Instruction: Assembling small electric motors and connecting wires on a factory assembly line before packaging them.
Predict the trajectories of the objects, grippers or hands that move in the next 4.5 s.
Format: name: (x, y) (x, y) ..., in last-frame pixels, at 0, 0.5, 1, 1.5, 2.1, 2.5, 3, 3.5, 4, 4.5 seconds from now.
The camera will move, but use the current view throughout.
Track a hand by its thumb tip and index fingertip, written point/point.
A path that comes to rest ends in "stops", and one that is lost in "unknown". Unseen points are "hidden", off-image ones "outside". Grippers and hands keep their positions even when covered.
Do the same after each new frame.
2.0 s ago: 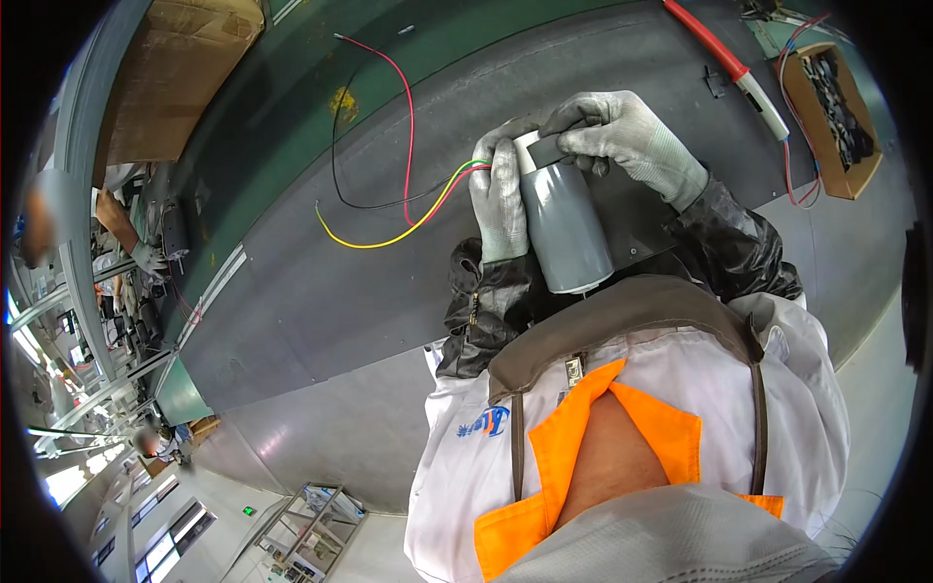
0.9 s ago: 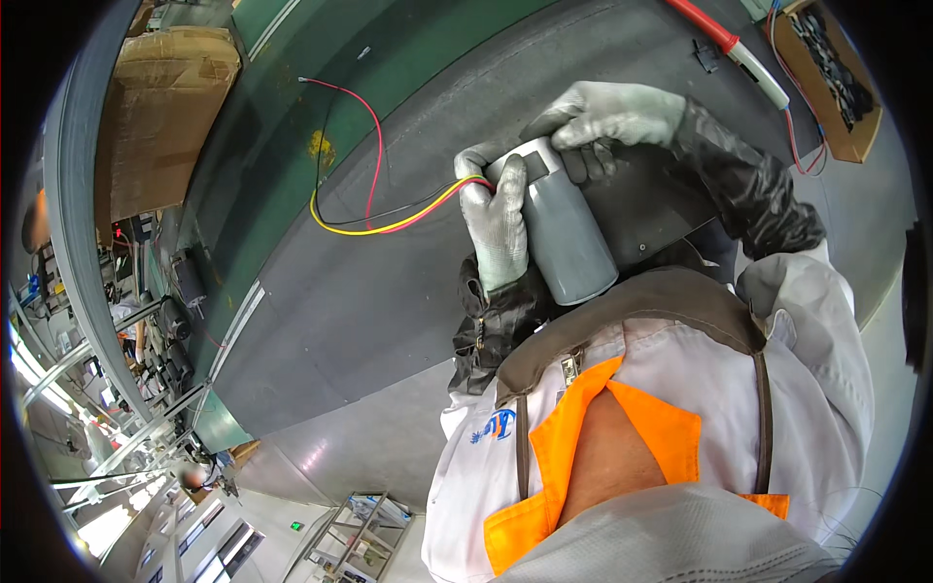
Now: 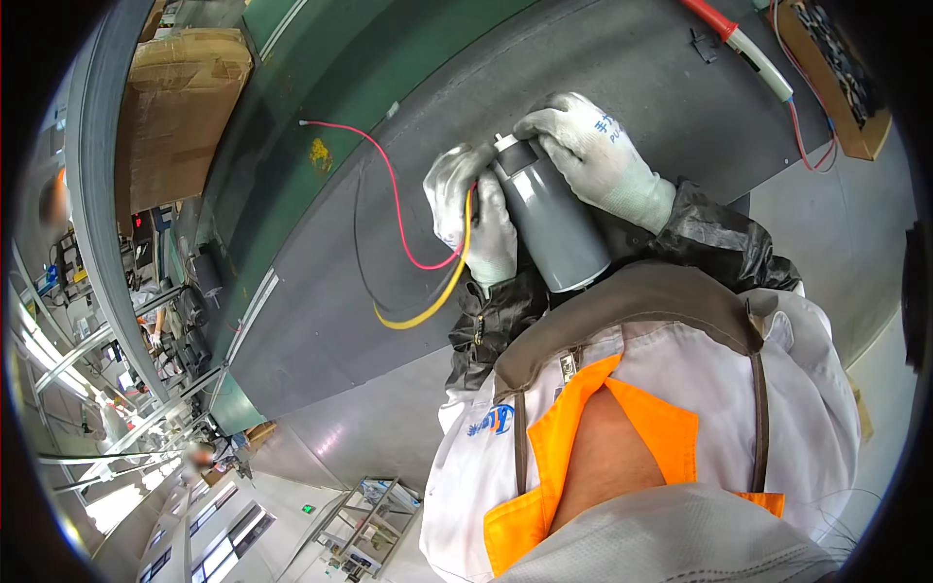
grey cylindrical motor with wires: (551, 219) (546, 215) (605, 189) (560, 205) (565, 207) (566, 203) (567, 199) (570, 208) (566, 204) (563, 196)
small black cover: (701, 48) (701, 48) (693, 49) (659, 44) (533, 141) (535, 138) (537, 141) (533, 142) (528, 142) (525, 144)
left hand: (487, 176)/(481, 153) (495, 198)/(475, 170) (550, 123)/(549, 97) (502, 146)/(498, 121) (509, 139)/(513, 119) (509, 137)/(513, 123) (518, 138)/(517, 124) (519, 144)/(509, 124) (498, 164)/(498, 132) (560, 223)/(552, 187)
right hand: (545, 140)/(523, 132) (554, 141)/(529, 130) (693, 62)/(691, 36) (671, 47)/(662, 25) (540, 121)/(513, 99) (544, 120)/(524, 103) (562, 125)/(528, 98) (536, 149)/(525, 113) (562, 126)/(538, 113) (586, 141)/(568, 107)

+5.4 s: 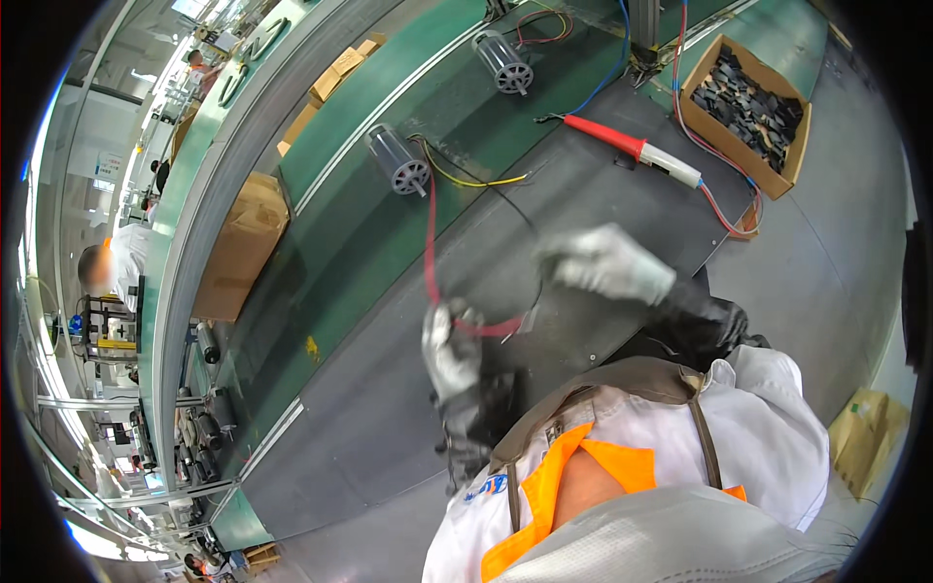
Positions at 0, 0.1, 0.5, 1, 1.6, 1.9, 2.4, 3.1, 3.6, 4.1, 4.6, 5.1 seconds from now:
grey cylindrical motor with wires: (398, 160) (367, 201) stops
grey cylindrical motor with wires: (503, 63) (503, 63) (503, 63) (503, 63) (503, 63) (503, 63) (503, 63) (503, 63) (503, 63) (460, 107) (484, 176) (561, 303)
red and white test probe: (641, 150) (641, 150) (641, 150) (641, 150) (641, 150) (641, 150) (551, 164) (595, 149) (658, 136) stops
blue test lead with clip: (558, 118) (558, 118) (581, 188) (562, 260) (563, 259) (567, 257) (628, 280) (605, 275) (610, 288) (559, 129) stops
left hand: (444, 310)/(448, 291) (439, 348)/(444, 332) (540, 363)/(552, 363) (505, 256)/(520, 242) (518, 257)/(535, 240) (514, 258)/(533, 243) (579, 281)/(601, 266) (558, 281)/(574, 267) (493, 282)/(511, 286) (468, 262)/(456, 237) (445, 236)/(421, 226) (532, 233)/(527, 224)
right hand: (570, 263)/(551, 242) (623, 159)/(618, 135) (562, 208)/(561, 214) (574, 266)/(540, 229) (566, 261)/(541, 214) (596, 253)/(566, 197) (574, 172)/(549, 144) (606, 153)/(590, 126) (635, 290)/(599, 271) (498, 127)/(488, 90) (518, 210)/(508, 164) (598, 139)/(589, 125)

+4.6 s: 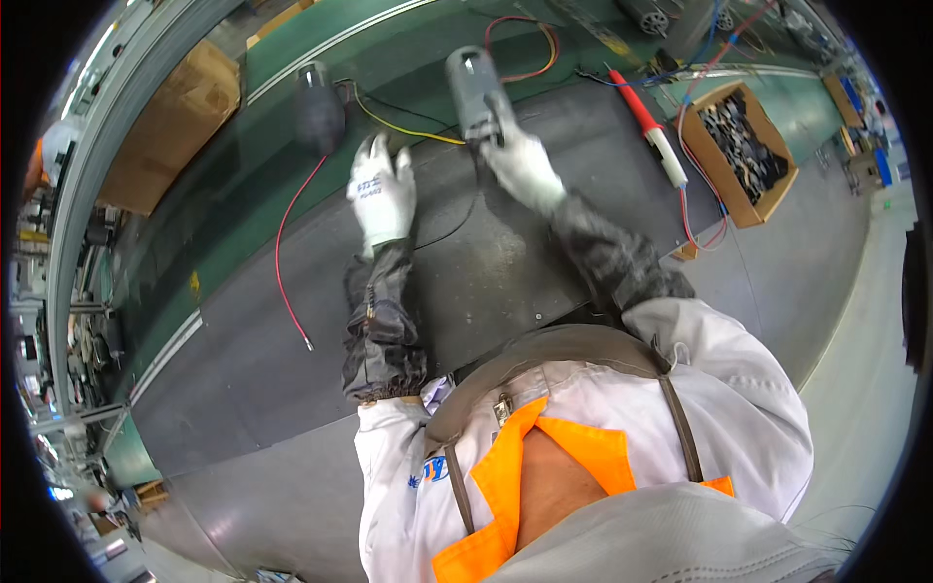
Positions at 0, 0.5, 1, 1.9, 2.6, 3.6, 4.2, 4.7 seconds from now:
grey cylindrical motor with wires: (478, 96) (519, 244) (513, 235) (517, 222) (523, 221) (538, 221) (530, 215) (503, 240)
small black cover: hidden hidden (578, 65) (516, 183) (512, 187) hidden (514, 176) hidden
left hand: (405, 153)/(382, 136) (501, 172)/(497, 163) (483, 177)/(491, 173) (498, 181)/(505, 172) (500, 183)/(513, 181) (509, 182)/(511, 171) (489, 194)/(501, 171) (443, 212)/(427, 184)
right hand: (490, 148)/(495, 101) (600, 106)/(595, 92) (580, 70)/(579, 70) (524, 183)/(515, 177) (517, 188)/(525, 202) (528, 178)/(523, 163) (528, 171)/(522, 168) (475, 202)/(467, 185)

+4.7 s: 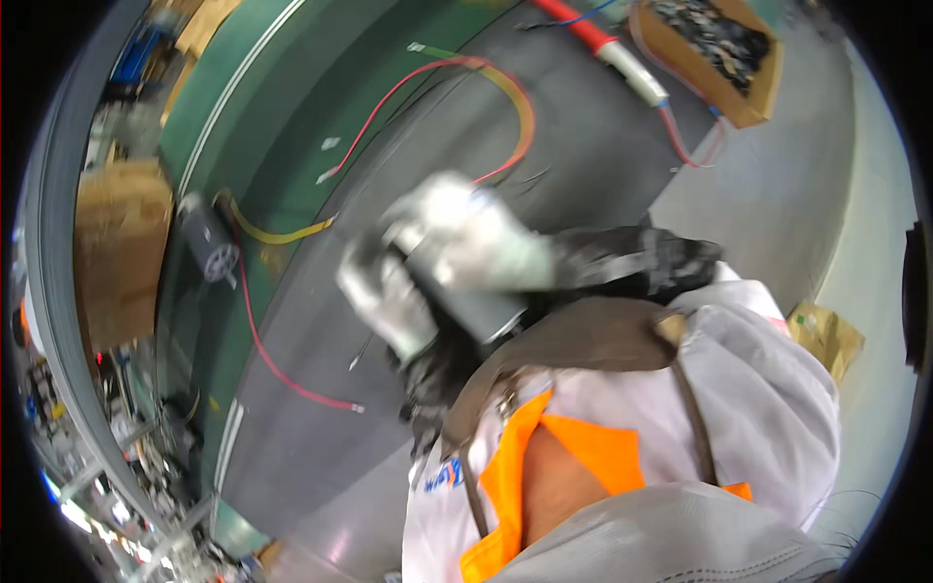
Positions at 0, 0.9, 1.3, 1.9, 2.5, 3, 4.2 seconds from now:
grey cylindrical motor with wires: (459, 284) (480, 243) (485, 240) (492, 246) (492, 237) (494, 235) (502, 231)
small black cover: hidden (693, 25) (620, 57) (449, 195) (460, 185) (461, 184) (469, 177)
left hand: (393, 256)/(365, 232) (401, 208)/(417, 200) (404, 201)/(411, 182) (425, 191)/(440, 194) (424, 188)/(436, 165) (434, 183)/(443, 164) (453, 172)/(447, 163)
right hand: (415, 247)/(398, 232) (682, 30)/(687, 25) (630, 52)/(623, 49) (454, 186)/(437, 165) (473, 173)/(459, 166) (469, 173)/(451, 147) (482, 151)/(468, 148)

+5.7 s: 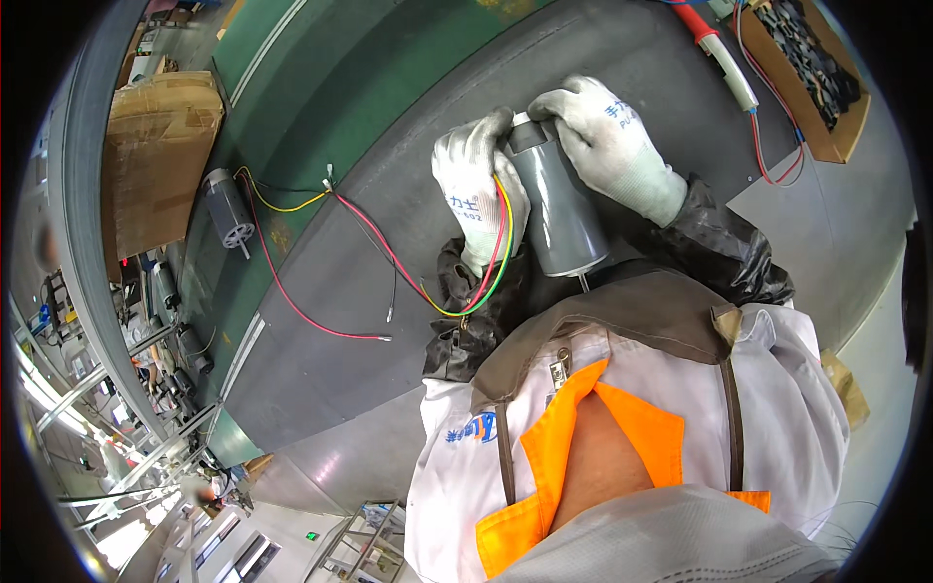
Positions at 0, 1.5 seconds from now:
grey cylindrical motor with wires: (555, 200) (521, 134)
small black cover: (525, 137) (484, 86)
left hand: (503, 146)/(507, 112) (457, 95)/(461, 66)
right hand: (559, 121)/(542, 107) (570, 209)/(519, 150)

